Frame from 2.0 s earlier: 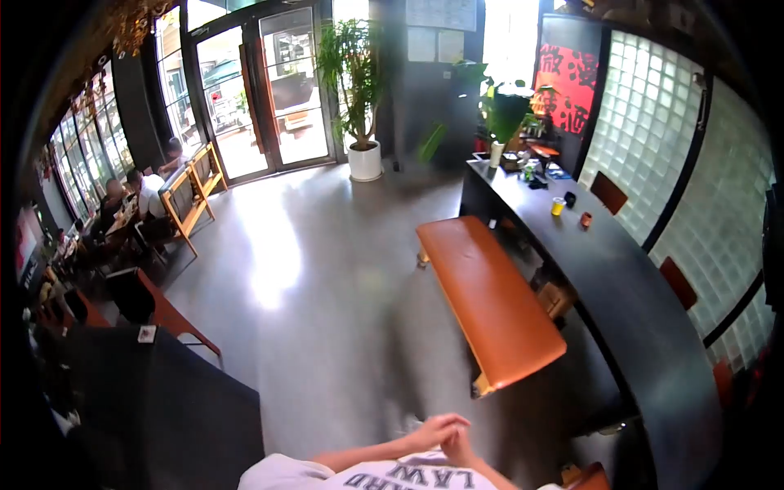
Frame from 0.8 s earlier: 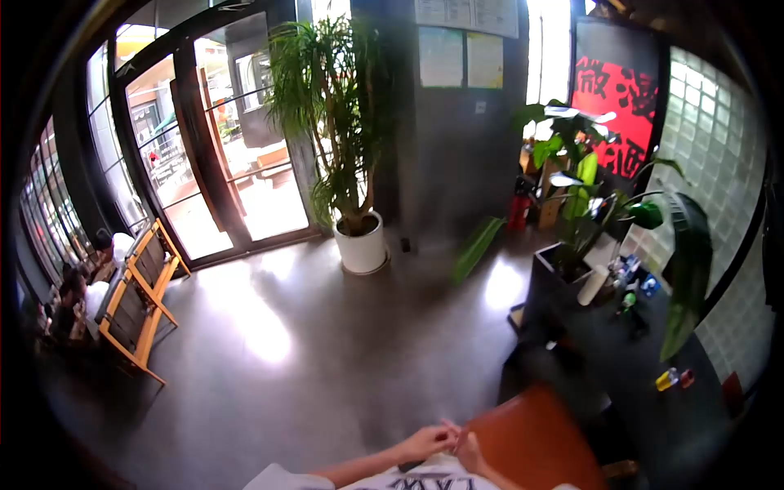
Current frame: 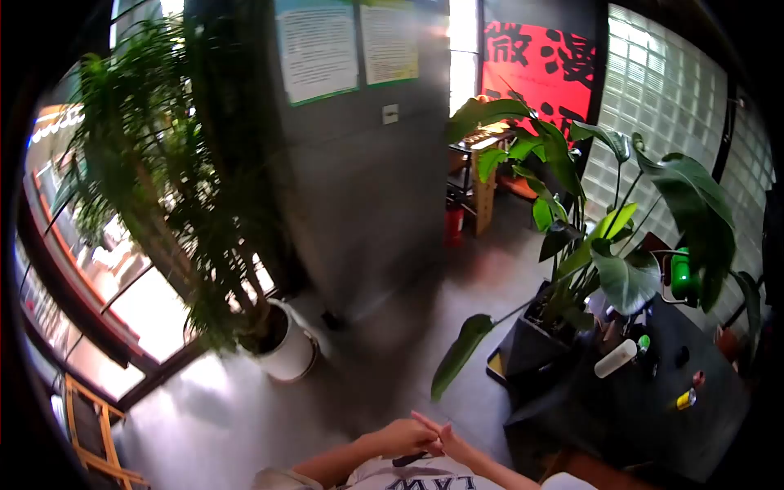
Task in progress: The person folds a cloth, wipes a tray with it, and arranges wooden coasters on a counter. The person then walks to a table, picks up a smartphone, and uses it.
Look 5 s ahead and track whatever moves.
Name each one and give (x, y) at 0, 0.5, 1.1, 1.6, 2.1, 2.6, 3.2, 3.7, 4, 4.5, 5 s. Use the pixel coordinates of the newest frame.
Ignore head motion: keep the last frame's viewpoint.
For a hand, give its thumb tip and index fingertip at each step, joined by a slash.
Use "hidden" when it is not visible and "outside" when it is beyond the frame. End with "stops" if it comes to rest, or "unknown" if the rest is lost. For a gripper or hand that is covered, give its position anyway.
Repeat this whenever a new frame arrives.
left hand: (431, 449)/(431, 446) (406, 256)/(405, 254) (423, 172)/(427, 166) (474, 153)/(474, 151) (516, 155)/(517, 158) (547, 155)/(548, 159) (598, 182)/(601, 185) (631, 204)/(634, 209) (642, 216)/(645, 222) (643, 283)/(646, 288) (641, 294)/(641, 298)
right hand: (450, 424)/(415, 416) (404, 235)/(394, 234) (434, 155)/(430, 162) (478, 141)/(469, 146) (525, 157)/(522, 158) (553, 156)/(553, 162) (601, 182)/(599, 185) (635, 205)/(634, 208) (638, 218)/(634, 218) (633, 242)/(630, 243) (629, 238)/(626, 238)

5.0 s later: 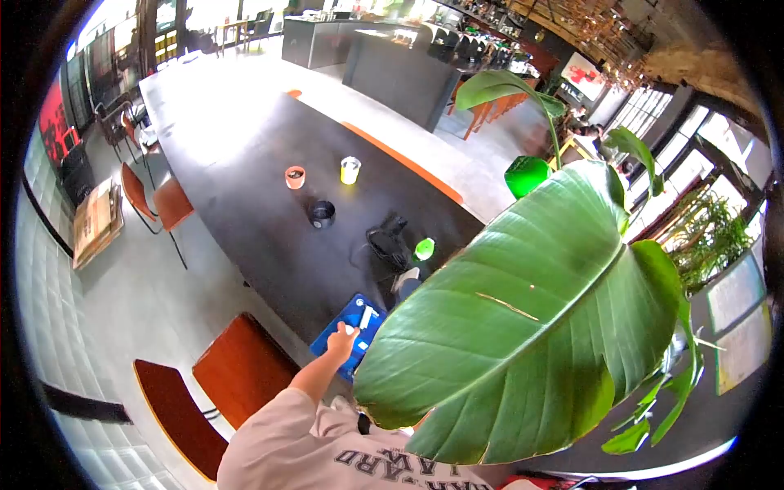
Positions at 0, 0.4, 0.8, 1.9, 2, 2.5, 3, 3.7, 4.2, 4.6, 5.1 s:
white earbud case: (348, 330) hidden hidden (314, 315) (307, 312) (301, 312) (295, 304) (340, 342) stops
smartphone: (376, 365) (376, 365) (376, 365) (376, 365) (376, 365) (376, 365) (376, 365) (376, 365) (382, 356) (377, 353) (289, 308)
left hand: (350, 339)/(357, 331) (347, 364)/(347, 357) (365, 383)/(365, 377) (327, 334)/(318, 300) (324, 333)/(311, 297) (317, 330)/(304, 293) (313, 323)/(297, 290) (341, 353)/(336, 336) (315, 372)/(312, 348) (293, 343)/(295, 336) (262, 262)/(308, 273)
right hand: (429, 408)/(422, 418) (436, 398)/(428, 409) (429, 385)/(422, 398) (362, 316)/(356, 323) (343, 317)/(347, 313) (315, 327)/(326, 319) (317, 319)/(316, 308) (373, 372)/(381, 363) (370, 348)/(393, 345) (377, 343)/(375, 346) (311, 311)/(288, 313)

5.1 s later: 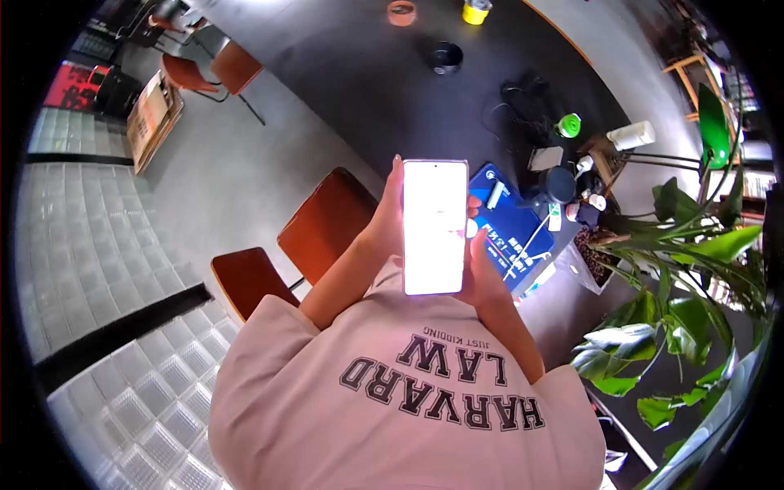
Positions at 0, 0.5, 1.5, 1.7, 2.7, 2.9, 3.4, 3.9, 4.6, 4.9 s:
smartphone: (435, 227) (436, 307) (395, 343) (388, 343) (348, 372) (345, 372) (342, 352) (358, 301) (367, 57) (286, 106)
left hand: (393, 157)/(466, 173) (392, 166)/(479, 180) (365, 181)/(405, 153) (361, 178)/(402, 152) (367, 214)/(393, 163) (383, 235)/(388, 161) (356, 222)/(392, 165) (355, 187)/(395, 138) (385, 104)/(420, 86) (352, 130)/(395, 91)
right hand: (468, 234)/(425, 222) (432, 310)/(435, 248) (419, 313)/(415, 258) (421, 316)/(414, 258) (419, 323)/(402, 260) (422, 320)/(404, 258) (435, 267)/(398, 258) (444, 263)/(403, 234) (451, 223)/(416, 184) (423, 229)/(399, 191)

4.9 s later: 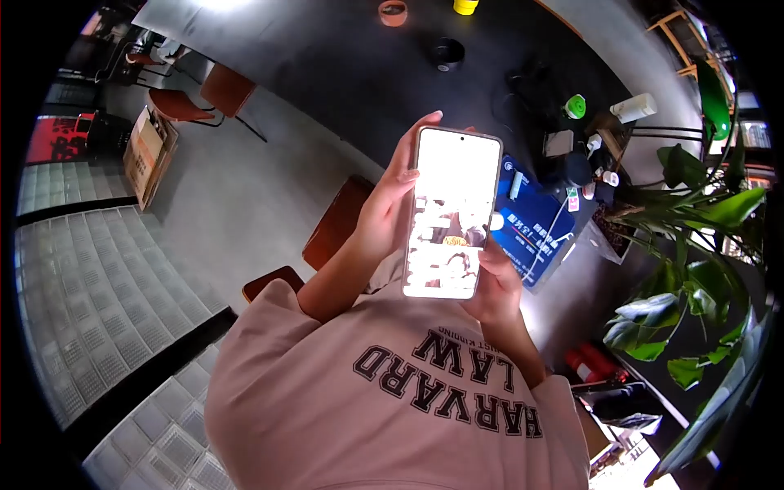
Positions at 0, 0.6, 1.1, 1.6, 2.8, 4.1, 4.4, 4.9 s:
smartphone: (451, 213) (469, 280) (508, 324) (536, 337) (549, 311) (534, 310) (529, 313) (522, 316)
left hand: (414, 167)/(441, 118) (442, 258)/(467, 169) (501, 314)/(522, 237) (535, 329)/(555, 263) (545, 292)/(564, 234) (509, 292)/(535, 224) (499, 287)/(529, 226) (490, 291)/(522, 229)
right hand: (484, 248)/(450, 211) (496, 306)/(471, 263) (527, 342)/(510, 299) (548, 349)/(537, 309) (559, 327)/(545, 287) (546, 329)/(530, 288) (545, 326)/(526, 290) (537, 332)/(519, 292)

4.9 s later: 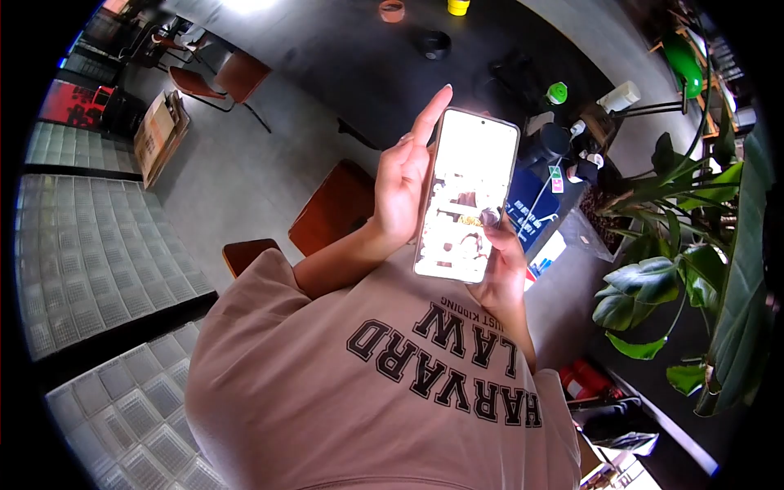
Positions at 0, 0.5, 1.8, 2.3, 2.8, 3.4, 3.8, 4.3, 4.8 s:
smartphone: (466, 196) (455, 190) (466, 182) (465, 182) (468, 181) (462, 186) (457, 203) (499, 214) (502, 196)
left hand: (411, 131)/(449, 95) (399, 130)/(436, 90) (416, 126)/(448, 88) (417, 129)/(448, 91) (422, 132)/(455, 114) (411, 122)/(455, 111) (436, 142)/(485, 167) (427, 204)/(441, 208) (383, 272)/(394, 265)
right hand: (490, 226)/(469, 190) (480, 226)/(459, 186) (491, 215)/(467, 181) (487, 221)/(468, 184) (497, 217)/(471, 178) (490, 211)/(464, 188) (493, 223)/(464, 215) (499, 235)/(494, 235) (482, 237)/(475, 240)

